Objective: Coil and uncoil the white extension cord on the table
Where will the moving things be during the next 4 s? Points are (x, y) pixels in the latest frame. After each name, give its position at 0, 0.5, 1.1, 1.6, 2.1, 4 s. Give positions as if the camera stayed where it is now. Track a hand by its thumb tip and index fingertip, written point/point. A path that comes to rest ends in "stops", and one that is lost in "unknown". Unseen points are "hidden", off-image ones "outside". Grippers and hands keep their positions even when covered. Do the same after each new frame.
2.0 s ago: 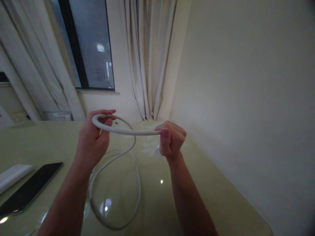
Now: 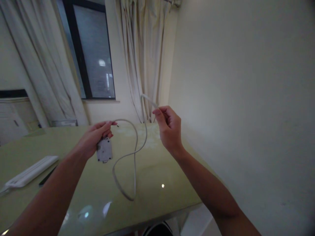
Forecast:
white extension cord with power strip: (132, 154) (133, 157) (132, 123) (140, 134) (136, 133) (134, 132)
left hand: (114, 122)/(114, 127) (91, 113)/(92, 116) (76, 86)/(82, 84) (121, 129)/(122, 130) (132, 126)/(134, 127) (144, 140)/(144, 140)
right hand: (156, 109)/(155, 116) (167, 101)/(167, 113) (167, 83)/(168, 86) (151, 122)/(152, 125) (135, 123)/(137, 124) (142, 135)/(144, 132)

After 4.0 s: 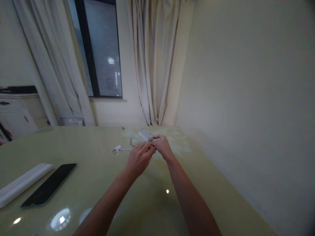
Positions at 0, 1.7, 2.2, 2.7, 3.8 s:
white extension cord with power strip: (141, 140) (152, 136) (146, 144) (147, 146) (149, 144)
left hand: (153, 151)/(153, 151) (88, 129)/(89, 138) (133, 119)/(135, 121) (142, 127)/(140, 132) (145, 136)/(145, 138)

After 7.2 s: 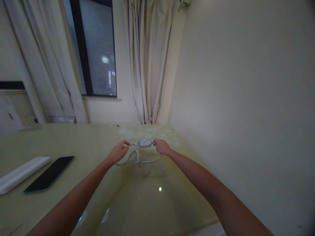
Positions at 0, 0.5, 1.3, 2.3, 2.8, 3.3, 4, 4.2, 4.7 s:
white extension cord with power strip: (138, 157) (138, 160) (137, 165) (138, 160) (137, 160) (138, 158) (140, 158) (137, 149) (133, 142)
left hand: (128, 147)/(130, 147) (131, 144)/(127, 151) (138, 149)/(137, 146) (136, 141)/(136, 138) (138, 140)/(137, 138) (132, 140)/(129, 140) (135, 147)/(133, 150) (124, 139)/(118, 145) (119, 134)/(111, 142)
right hand: (154, 144)/(153, 146) (151, 148)/(149, 150) (139, 153)/(142, 150) (138, 140)/(137, 144) (134, 142)/(130, 148) (135, 143)/(131, 142) (138, 139)/(138, 143) (149, 135)/(153, 141) (159, 124)/(157, 130)

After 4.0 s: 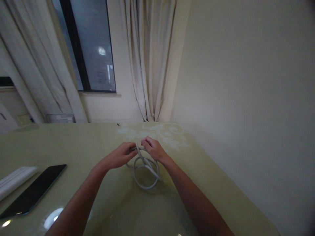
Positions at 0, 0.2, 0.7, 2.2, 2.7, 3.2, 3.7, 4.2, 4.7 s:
white extension cord with power strip: (144, 164) (140, 153) (135, 145) (142, 148) (132, 135) (142, 135) (145, 145) (143, 145) (138, 147)
left hand: (138, 151)/(135, 154) (124, 141)/(118, 148) (118, 136)/(109, 146) (138, 148)/(135, 152) (107, 131)/(106, 143) unknown
right hand: (141, 141)/(141, 146) (153, 136)/(158, 143) (166, 124)/(162, 130) (149, 130)/(153, 131) (183, 120)/(182, 126) (185, 121)/(184, 125) (153, 129)/(156, 132) (150, 133)/(150, 137) (147, 139)/(147, 138)

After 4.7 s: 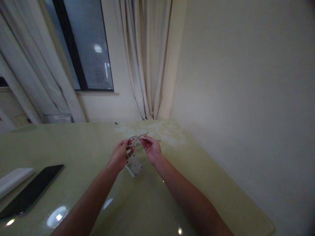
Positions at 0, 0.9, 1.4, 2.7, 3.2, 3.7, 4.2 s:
white extension cord with power strip: (136, 146) (135, 151) (128, 146) (117, 149) (116, 155) (123, 156) (123, 163)
left hand: (127, 141)/(131, 140) (133, 140)/(133, 141) (124, 134)/(124, 135) (100, 132)/(101, 133) (100, 130)/(103, 134) (115, 138)/(112, 142) (109, 136)/(103, 146)
right hand: (145, 137)/(145, 136) (135, 142)/(137, 143) (124, 156)/(126, 149) (123, 156)/(127, 158) (145, 135)/(146, 135) (147, 130)/(148, 129) (151, 129)/(151, 128)

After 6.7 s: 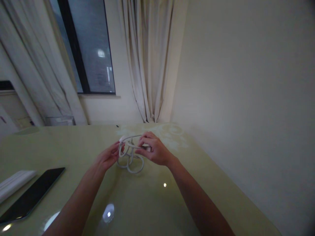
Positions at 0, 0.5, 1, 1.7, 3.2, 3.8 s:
white extension cord with power strip: (130, 152) (129, 148) (126, 146) (131, 143) (139, 157) (146, 164)
left hand: (121, 146)/(121, 142) (121, 145)/(120, 140) (91, 135)/(83, 135) (116, 148)/(114, 149) (129, 167)/(134, 158) (153, 184)/(145, 170)
right hand: (135, 152)/(139, 151) (139, 145)/(144, 150) (162, 139)/(162, 143) (156, 138)/(155, 142) (154, 149)/(150, 152) (158, 145)/(153, 148)

